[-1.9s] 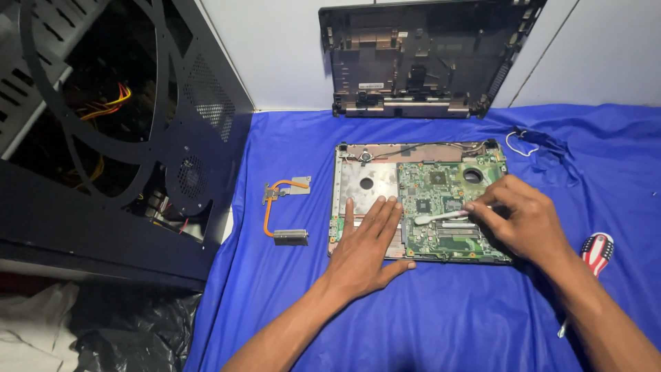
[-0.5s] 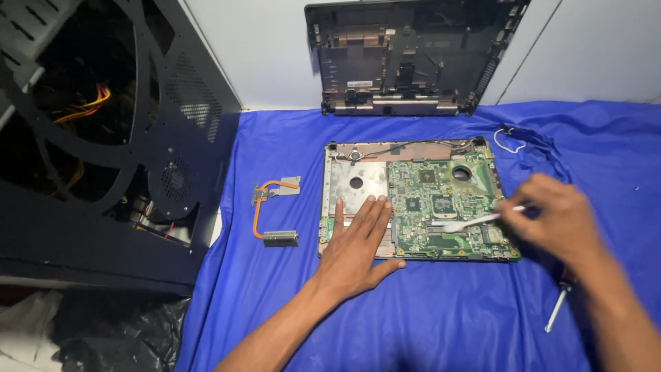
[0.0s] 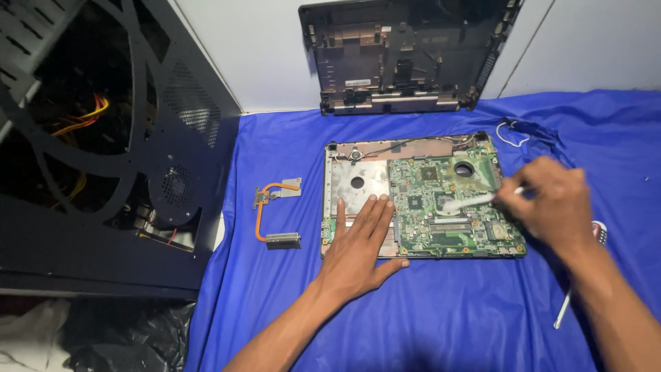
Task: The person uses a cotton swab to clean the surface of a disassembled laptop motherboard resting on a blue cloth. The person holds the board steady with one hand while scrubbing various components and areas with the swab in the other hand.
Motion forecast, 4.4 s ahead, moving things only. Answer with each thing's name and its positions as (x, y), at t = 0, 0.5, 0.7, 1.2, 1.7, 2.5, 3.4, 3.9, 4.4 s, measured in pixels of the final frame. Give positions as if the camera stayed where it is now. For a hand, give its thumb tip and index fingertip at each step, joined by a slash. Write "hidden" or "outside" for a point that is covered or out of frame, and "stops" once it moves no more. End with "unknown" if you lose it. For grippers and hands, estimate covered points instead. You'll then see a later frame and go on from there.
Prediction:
white swab-like cleaning brush: (480, 199) (464, 205) (469, 187) (470, 173) (451, 166) (432, 175) (407, 180) (402, 208) (499, 193)
left hand: (409, 263)/(392, 203) (408, 263)/(391, 203) (409, 263)/(392, 203) (410, 262)/(392, 203) (409, 262)/(392, 203) (412, 262)/(392, 203) (400, 263)/(392, 207) (392, 261)/(391, 206) (408, 263)/(391, 204)
right hand: (504, 184)/(518, 190) (483, 201)/(489, 185) (489, 185)/(499, 182) (490, 182)/(501, 179) (485, 185)/(471, 167) (466, 202)/(448, 185) (414, 218)/(418, 192) (410, 247)/(409, 220) (526, 199)/(521, 186)

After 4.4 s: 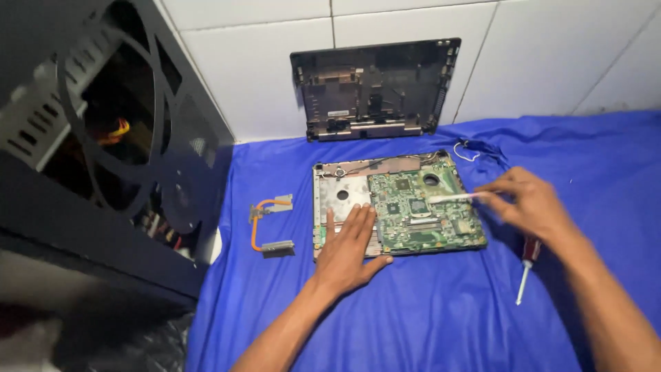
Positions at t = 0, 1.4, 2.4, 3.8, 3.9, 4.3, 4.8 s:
white swab-like cleaning brush: (461, 196) (466, 220) (475, 212) (463, 194) (471, 191) (458, 192) (443, 202)
right hand: (481, 199)/(477, 189) (486, 197)/(495, 203) (495, 187)/(507, 198) (479, 176)/(497, 188) (490, 173)/(506, 187) (476, 190)/(489, 193) (459, 198)/(472, 201)

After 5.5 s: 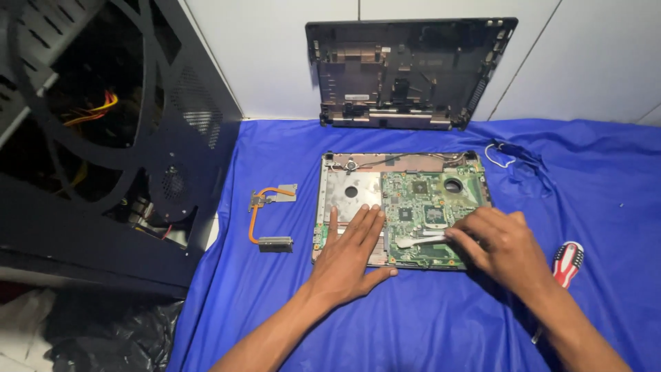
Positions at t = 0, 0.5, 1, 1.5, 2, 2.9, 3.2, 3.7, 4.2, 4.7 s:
white swab-like cleaning brush: (429, 240) (427, 231) (398, 258) (395, 234) (396, 211) (397, 199) (395, 192) (411, 202) (433, 208) (435, 215)
left hand: (397, 272)/(382, 213) (397, 272)/(383, 213) (392, 270)/(380, 214) (386, 268)/(381, 214) (382, 269)/(381, 213) (382, 270)/(380, 214) (388, 271)/(381, 213) (394, 272)/(380, 214) stops
right hand: (449, 236)/(458, 235) (450, 237)/(454, 231) (408, 315)/(409, 272) (402, 275)/(404, 244) (405, 246)/(408, 222) (405, 232)/(407, 208) (408, 229)/(405, 203) (434, 234)/(424, 209) (449, 205)/(458, 202) (451, 208)/(468, 216)

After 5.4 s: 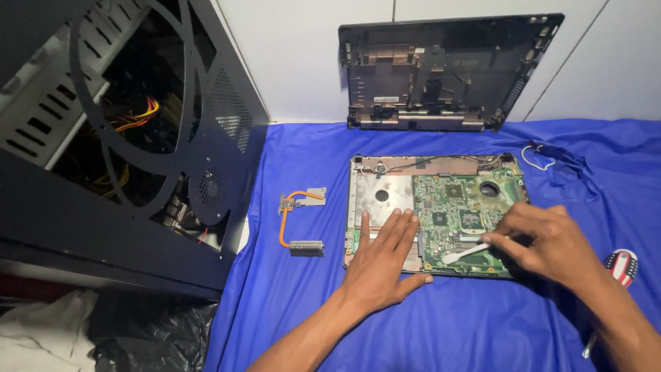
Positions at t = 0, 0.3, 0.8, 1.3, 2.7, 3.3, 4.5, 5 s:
white swab-like cleaning brush: (471, 251) (470, 232) (488, 237) (520, 223) (538, 233) (533, 244) (568, 240) (546, 215)
right hand: (489, 239)/(503, 239) (488, 225)/(510, 231) (516, 213)/(529, 226) (552, 196)/(563, 213) (569, 208)/(583, 224) (559, 215)/(580, 231) (614, 228)/(632, 253) (583, 192)/(600, 215)

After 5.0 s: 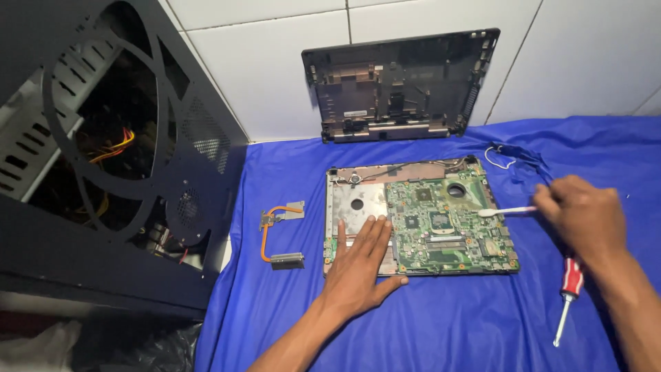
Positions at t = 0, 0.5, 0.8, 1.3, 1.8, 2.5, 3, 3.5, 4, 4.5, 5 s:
white swab-like cleaning brush: (510, 211) (520, 213) (506, 214) (526, 225) (501, 222) (465, 239) (451, 207) (437, 209) (423, 194) (426, 186) (418, 184)
right hand: (540, 187)/(558, 207) (553, 189)/(570, 208) (536, 190)/(558, 208) (556, 200)/(577, 212) (531, 201)/(555, 215) (490, 288)/(479, 251) (468, 239)/(462, 225) (453, 242)/(445, 225) (443, 217)/(441, 209) (450, 212)/(436, 196) (430, 203)/(430, 192)

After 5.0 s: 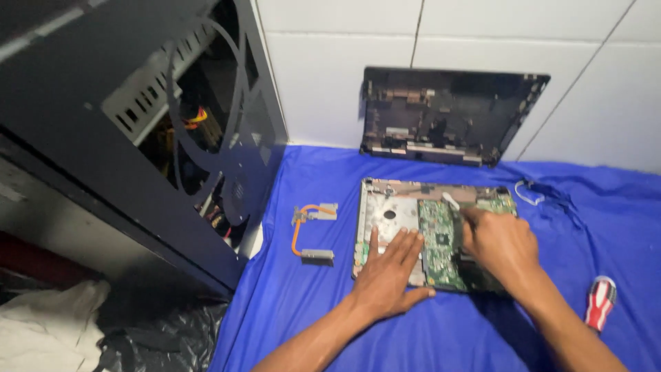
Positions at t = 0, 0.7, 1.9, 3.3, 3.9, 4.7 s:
white swab-like cleaning brush: (454, 205) (456, 213) (473, 224) (477, 244) (469, 264) (374, 261)
left hand: (435, 293)/(421, 237) (436, 294)/(421, 236) (436, 292)/(422, 236) (436, 292)/(422, 236) (434, 291)/(421, 235) (349, 249)/(350, 245)
right hand: (465, 224)/(464, 214) (482, 239)/(471, 217) (509, 241)/(493, 227) (516, 251)/(495, 242) (506, 264)/(486, 262) (377, 312)/(378, 274)

